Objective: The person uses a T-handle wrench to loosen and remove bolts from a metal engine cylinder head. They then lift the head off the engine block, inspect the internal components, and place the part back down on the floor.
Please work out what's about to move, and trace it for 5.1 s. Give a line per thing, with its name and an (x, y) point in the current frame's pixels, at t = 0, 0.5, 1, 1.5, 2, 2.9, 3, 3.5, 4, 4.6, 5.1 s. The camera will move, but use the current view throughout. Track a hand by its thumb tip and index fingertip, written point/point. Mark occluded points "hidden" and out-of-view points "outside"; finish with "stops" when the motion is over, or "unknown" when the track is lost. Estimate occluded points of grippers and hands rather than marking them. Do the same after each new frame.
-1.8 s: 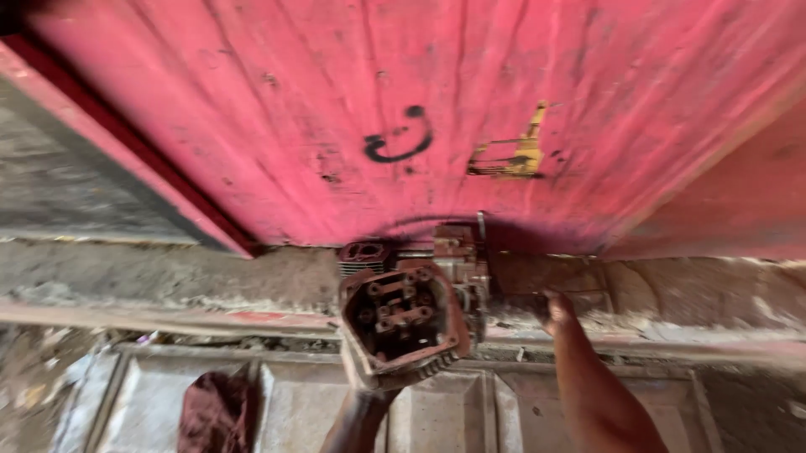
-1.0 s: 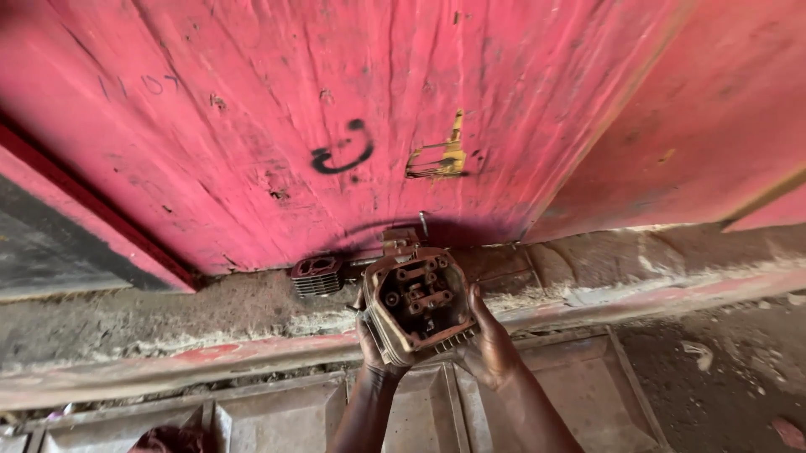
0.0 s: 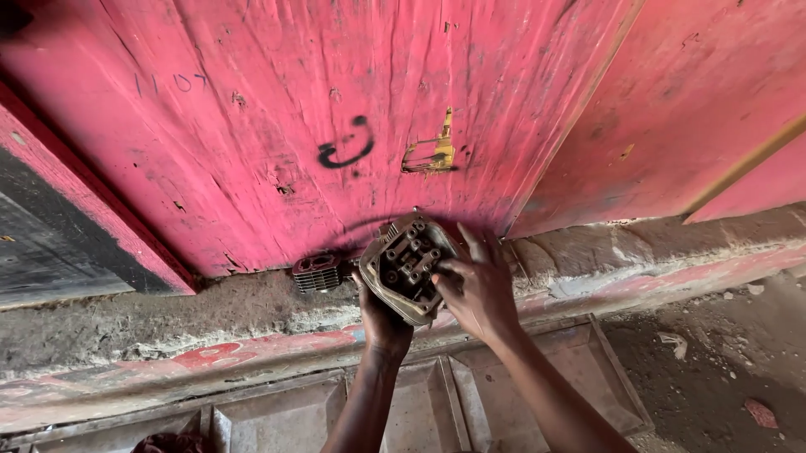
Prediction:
metal engine cylinder head: (409, 267) (403, 268) (403, 269) (404, 270) (405, 271) (393, 214) (396, 216) (405, 223) (410, 230) (407, 220) (406, 215)
left hand: (347, 263)/(397, 247) (343, 262)/(384, 245) (340, 259)/(378, 242) (339, 260)/(378, 244) (344, 256)/(382, 244) (359, 210)/(389, 203) (361, 207)/(391, 202) (372, 211)/(403, 211) (374, 213)/(388, 218) (364, 195)/(378, 204) (395, 228)/(361, 214)
right hand: (433, 277)/(441, 270) (426, 288)/(431, 277) (424, 292)/(435, 277) (425, 287)/(430, 279) (420, 290)/(425, 285) (473, 224)/(467, 222) (466, 220)/(459, 220) (438, 222)/(433, 220) (433, 231)/(438, 221) (429, 223)/(436, 214) (428, 221)/(440, 214)

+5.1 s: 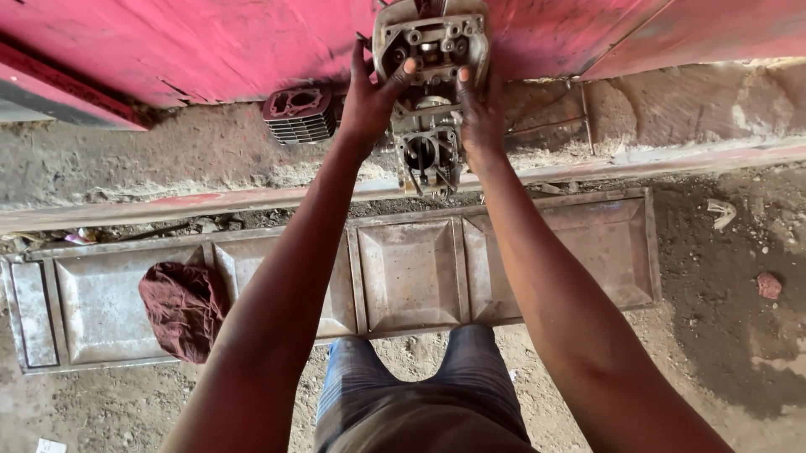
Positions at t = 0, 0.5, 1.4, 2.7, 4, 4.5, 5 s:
metal engine cylinder head: (431, 50) (434, 49) (437, 51) (441, 71) (438, 82) (438, 84) (437, 91)
left hand: (408, 76)/(355, 38) (431, 99)/(376, 13) (441, 96)/(444, 51) (422, 100)/(442, 72) (418, 62)/(428, 71) (416, 68)/(427, 89) (395, 96)/(411, 88)
right hand: (465, 71)/(490, 49) (462, 73)/(469, 62) (441, 94)/(452, 68) (449, 99)/(446, 97) (424, 120)/(426, 85) (424, 118)/(430, 83) (425, 127)/(432, 92)

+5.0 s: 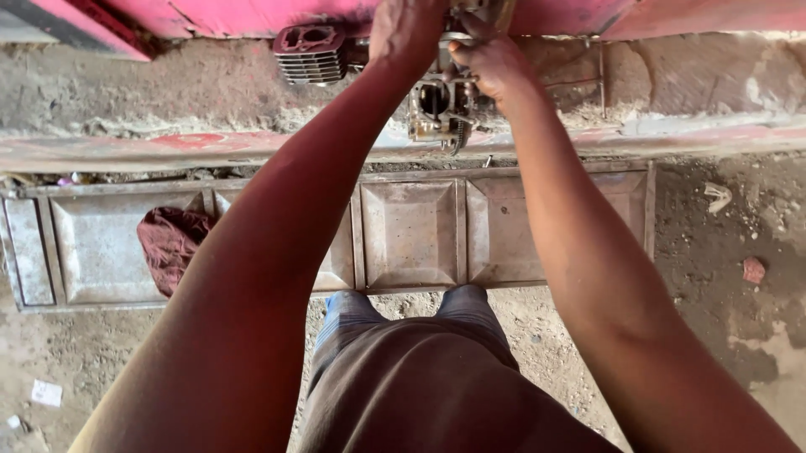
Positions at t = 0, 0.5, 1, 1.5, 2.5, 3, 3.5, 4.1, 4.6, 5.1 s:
metal engine cylinder head: (463, 13) outside outside outside outside outside outside outside outside outside
left hand: (417, 19)/(435, 11) (426, 5)/outside (424, 7)/outside (415, 8)/outside (412, 19)/outside (428, 21)/outside (418, 13)/outside (413, 14)/outside (427, 18)/outside outside
right hand: (449, 48)/(458, 13) (439, 54)/(456, 9) (438, 54)/(457, 11) (461, 76)/(436, 34) (445, 57)/(465, 8) (439, 46)/(458, 5) (435, 61)/(460, 4) (444, 47)/(441, 65) outside outside

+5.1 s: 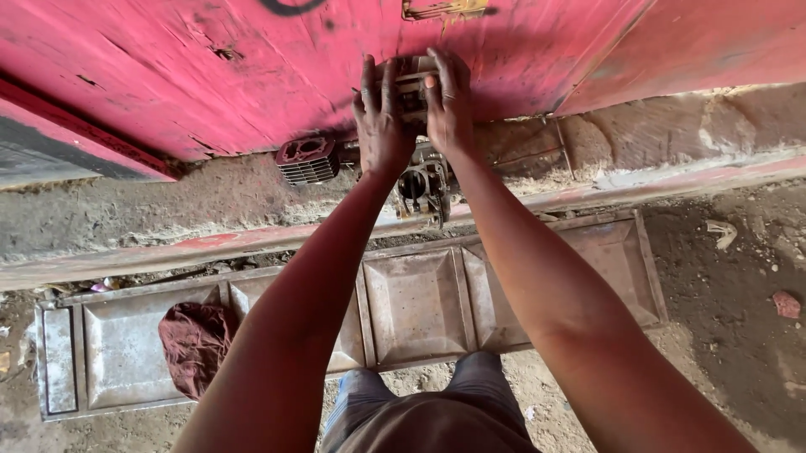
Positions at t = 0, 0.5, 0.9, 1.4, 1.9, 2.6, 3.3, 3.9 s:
left hand: (411, 99)/(388, 61) (385, 126)/(390, 61) (382, 128)/(390, 61) (391, 116)/(392, 63) (421, 120)/(388, 64) (420, 120)/(389, 64) (422, 120)/(390, 63) (458, 161)/(448, 141)
right hand: (430, 77)/(429, 49) (431, 77)/(432, 49) (431, 78)/(432, 49) (431, 78)/(432, 49) (426, 81)/(429, 50) (427, 81)/(430, 52) (430, 81)/(435, 51) (414, 99)/(438, 89)

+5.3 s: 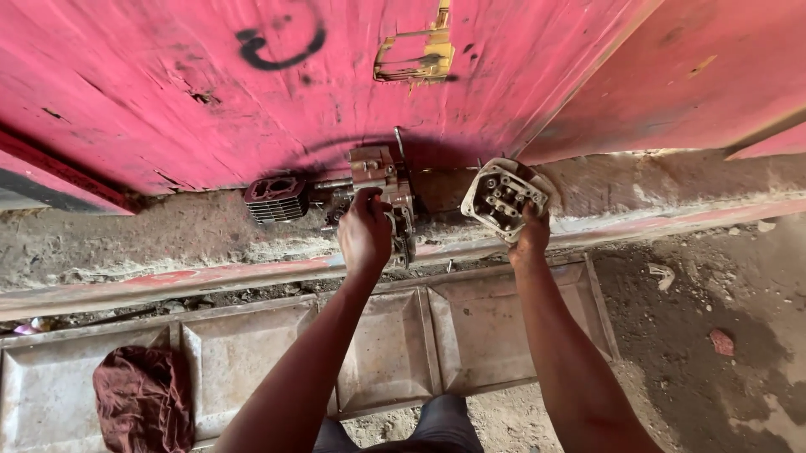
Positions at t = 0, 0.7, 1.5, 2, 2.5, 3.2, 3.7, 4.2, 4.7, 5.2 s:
metal engine cylinder head: (506, 199) (455, 192) (463, 189) stops
finned engine cylinder barrel: (276, 199) (276, 199) (276, 199) (276, 199) (278, 196) (266, 209) (288, 283) (308, 311) (382, 326) (437, 342)
left hand: (371, 201)/(380, 196) (376, 200)/(385, 194) (374, 198)/(380, 193) (276, 214)/(281, 228) (256, 184)/(281, 203) (247, 193)/(262, 189) (259, 291)/(273, 268) (267, 317)/(289, 285) (350, 373)/(348, 290) (395, 412)/(403, 320)
right hand: (528, 198)/(538, 196) (466, 176)/(479, 165) (403, 187)/(400, 178) (370, 200)/(371, 201) (374, 198)/(366, 194) (377, 201)/(367, 194) (370, 202)/(371, 202) (391, 207)/(411, 176) (437, 306)/(424, 255) (495, 280)/(430, 253)

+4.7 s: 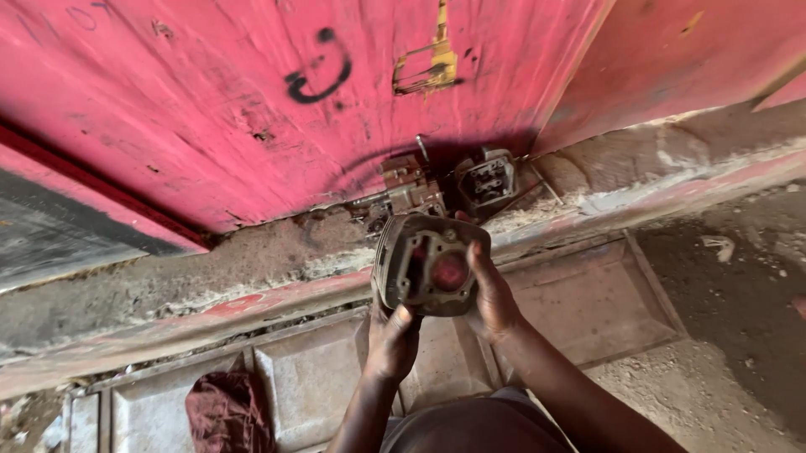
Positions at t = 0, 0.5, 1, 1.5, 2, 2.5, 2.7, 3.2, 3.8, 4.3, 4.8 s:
finned engine cylinder barrel: (431, 266) (476, 264) (441, 293) (428, 321) (431, 308) (437, 310) (441, 301) (430, 230) (424, 214) (434, 208) (439, 211)
left hand: (411, 306)/(397, 251) (451, 312)/(447, 253) (375, 283)/(413, 275) (400, 308)/(422, 301) (405, 287)/(415, 287) (406, 286)/(403, 274) (415, 297)/(409, 287) (398, 251)/(403, 250) (403, 204)/(407, 212) (377, 205)/(411, 222) (382, 212)/(385, 225)
right hand: (474, 248)/(457, 216) (521, 223)/(461, 211) (469, 252)/(436, 246) (449, 282)/(438, 263) (465, 288)/(447, 261) (452, 299)/(450, 253) (463, 270)/(456, 249) (476, 207)/(468, 193) (450, 178)/(446, 166) (447, 168)/(438, 172) (481, 174)/(470, 177)

